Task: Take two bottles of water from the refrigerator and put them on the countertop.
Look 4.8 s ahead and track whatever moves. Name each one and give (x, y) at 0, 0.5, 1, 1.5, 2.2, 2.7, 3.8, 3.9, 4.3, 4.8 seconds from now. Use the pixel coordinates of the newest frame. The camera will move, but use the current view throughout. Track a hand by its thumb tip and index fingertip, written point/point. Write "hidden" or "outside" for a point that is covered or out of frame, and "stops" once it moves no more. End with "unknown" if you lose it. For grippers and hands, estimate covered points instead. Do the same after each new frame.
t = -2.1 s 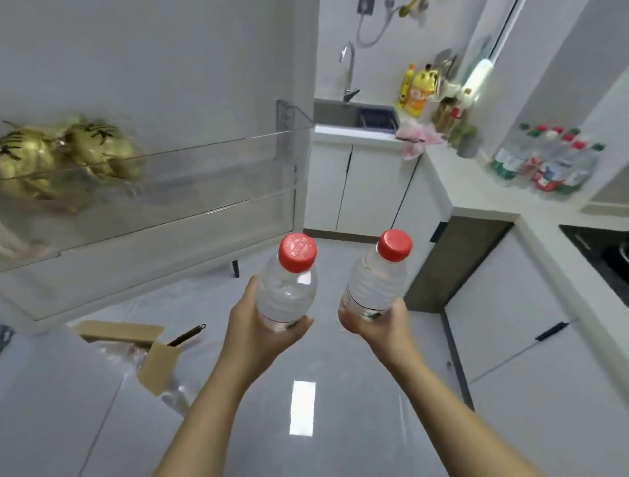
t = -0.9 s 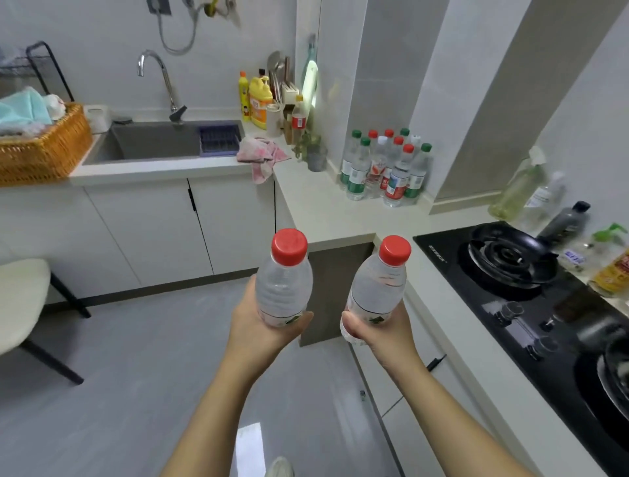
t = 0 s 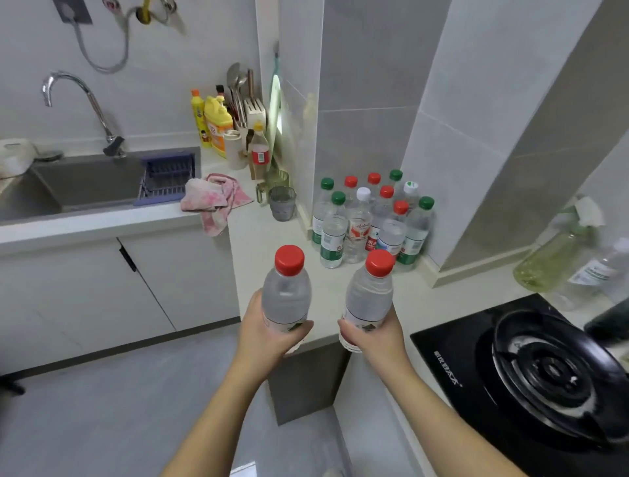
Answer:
small red-capped water bottle: (286, 297) (325, 263) (327, 265) (332, 267) (338, 255) (344, 247) stops
small red-capped water bottle: (368, 298) (375, 266) (376, 262) (375, 265) (368, 243) stops
left hand: (310, 324)/(288, 301) (337, 286)/(323, 270) (339, 283)/(326, 264) (339, 288)/(329, 278) (344, 274)/(332, 263) (358, 269)/(332, 235) (326, 221)/(314, 222) (325, 222)/(313, 223) (337, 240)/(316, 233) (353, 266)/(324, 230)
right hand: (337, 321)/(357, 299) (355, 286)/(365, 276) (359, 287)/(366, 283) (358, 292)/(373, 284) (361, 278)/(371, 276) (379, 270)/(410, 256) (352, 266)/(402, 242) (351, 264)/(403, 242) (357, 263)/(400, 241) (358, 266)/(403, 249)

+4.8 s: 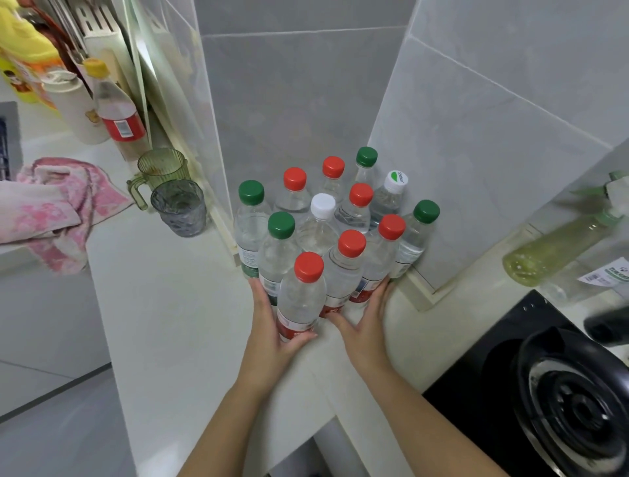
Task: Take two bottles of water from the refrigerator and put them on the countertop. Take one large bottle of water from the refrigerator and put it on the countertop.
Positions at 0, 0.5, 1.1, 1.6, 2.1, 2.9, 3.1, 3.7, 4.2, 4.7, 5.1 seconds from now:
left hand: (319, 325)/(262, 266) (293, 412)/(228, 346) outside unknown
right hand: (323, 310)/(384, 271) (326, 377)/(354, 317) outside unknown

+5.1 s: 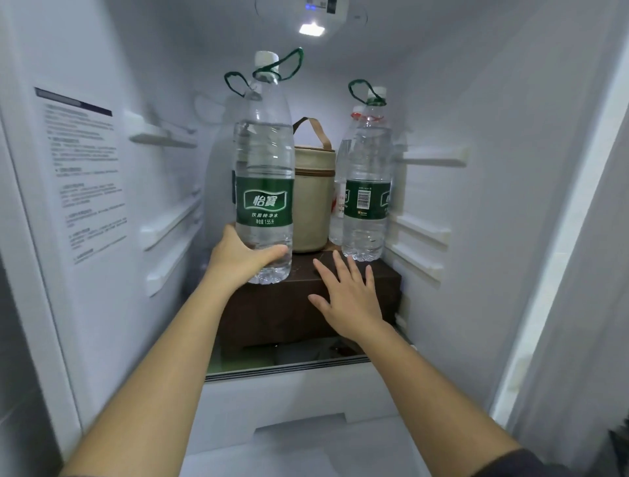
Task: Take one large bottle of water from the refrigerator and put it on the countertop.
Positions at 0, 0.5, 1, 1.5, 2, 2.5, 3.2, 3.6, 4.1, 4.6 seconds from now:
large green-label water bottle with handle: (264, 179) (267, 177) (277, 182) (343, 191) (365, 321) (347, 398) (344, 395) (356, 415) outside hidden
left hand: (287, 246)/(248, 227) (286, 251)/(248, 233) (289, 255)/(251, 231) (314, 278)/(280, 220) (319, 404)/(294, 326) outside/(295, 402) outside/(300, 408) outside/(310, 420) outside/(316, 455) outside
right hand: (310, 290)/(316, 255) (294, 195)/(317, 182) (257, 109)/(288, 114) (378, 94)/(385, 95) (418, 237)/(422, 236) (368, 318)/(372, 319) (372, 323)/(364, 318) (398, 355)/(395, 350) outside unknown

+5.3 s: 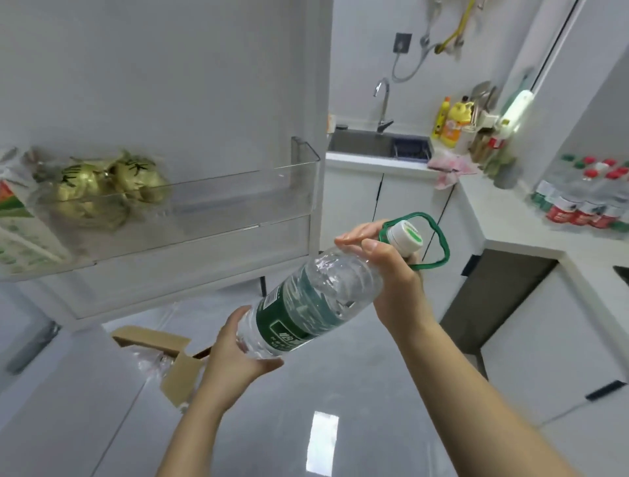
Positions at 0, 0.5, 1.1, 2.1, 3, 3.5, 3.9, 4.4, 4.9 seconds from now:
large green-label water bottle with handle: (316, 298) (503, 266) (590, 230) (608, 189) outside outside stops
left hand: (281, 361)/(263, 312) (442, 330)/(411, 281) (517, 287)/(510, 249) (585, 228)/(568, 220) (627, 244)/(614, 231) (627, 245)/(610, 230) outside/(613, 227) (620, 240)/(616, 227) (617, 236)/(604, 219)
right hand: (362, 244)/(356, 240) (562, 219)/(553, 218) outside (628, 160)/outside outside outside outside outside outside

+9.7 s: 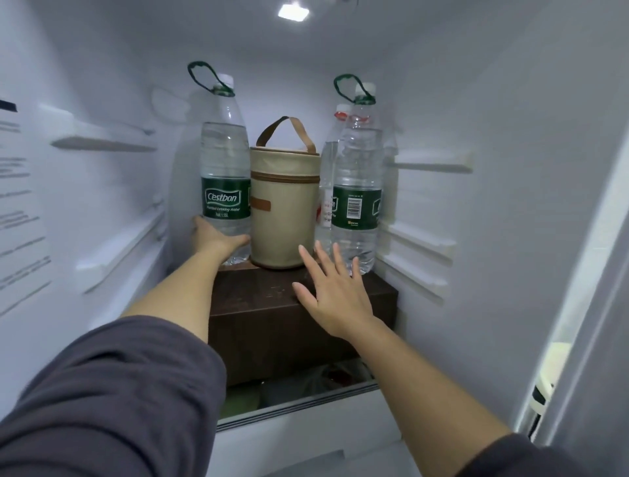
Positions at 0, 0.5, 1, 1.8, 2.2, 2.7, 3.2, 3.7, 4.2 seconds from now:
large green-label water bottle with handle: (225, 177) (225, 182) (233, 186) (255, 184) (295, 192) (365, 281) (346, 463) (340, 475) outside
left hand: (250, 236)/(207, 219) (252, 255)/(206, 235) (261, 266)/(211, 251) (267, 273)/(219, 243) (278, 281)/(231, 230) (322, 392)/(270, 314) outside/(277, 460) outside/(279, 468) outside/(276, 471)
right hand: (296, 280)/(303, 244) (296, 279)/(302, 244) (304, 239)/(317, 207) (240, 99)/(263, 98) (319, 103)/(318, 112) (413, 163)/(410, 165) (362, 346)/(366, 357) (362, 371)/(359, 341) (404, 377)/(392, 373)

